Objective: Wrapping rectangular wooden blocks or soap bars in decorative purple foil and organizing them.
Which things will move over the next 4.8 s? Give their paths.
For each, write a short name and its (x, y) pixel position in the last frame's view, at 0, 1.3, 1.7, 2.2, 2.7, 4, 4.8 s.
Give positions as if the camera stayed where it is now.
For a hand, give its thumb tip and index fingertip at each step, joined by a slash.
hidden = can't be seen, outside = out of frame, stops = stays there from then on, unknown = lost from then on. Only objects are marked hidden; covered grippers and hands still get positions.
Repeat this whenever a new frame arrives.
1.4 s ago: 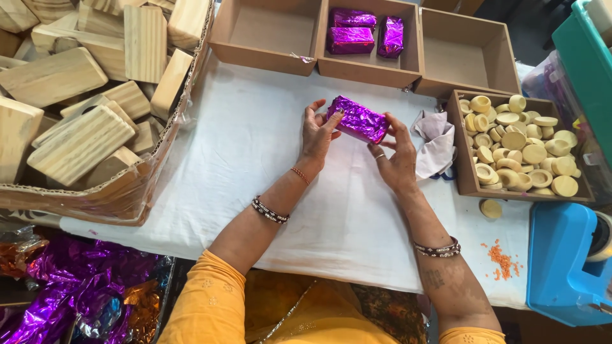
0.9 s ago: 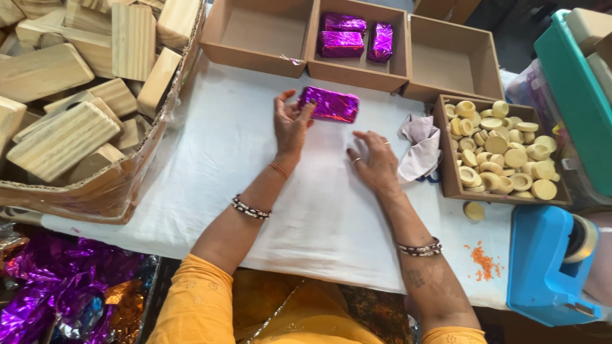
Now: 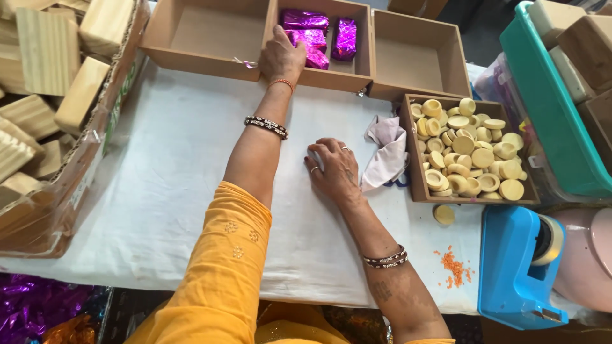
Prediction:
left hand: (297, 42)/(279, 31) (325, 36)/(301, 48) (315, 38)/(290, 38) (320, 66)/(300, 67) (326, 63)/(321, 49) (308, 154)/(308, 146) (306, 156)/(306, 145)
right hand: (310, 159)/(312, 148) (312, 160)/(313, 149) (312, 160)/(315, 148) (313, 162)/(315, 151) (313, 161)/(315, 150) (397, 249)/(398, 247) (447, 244)/(451, 246)

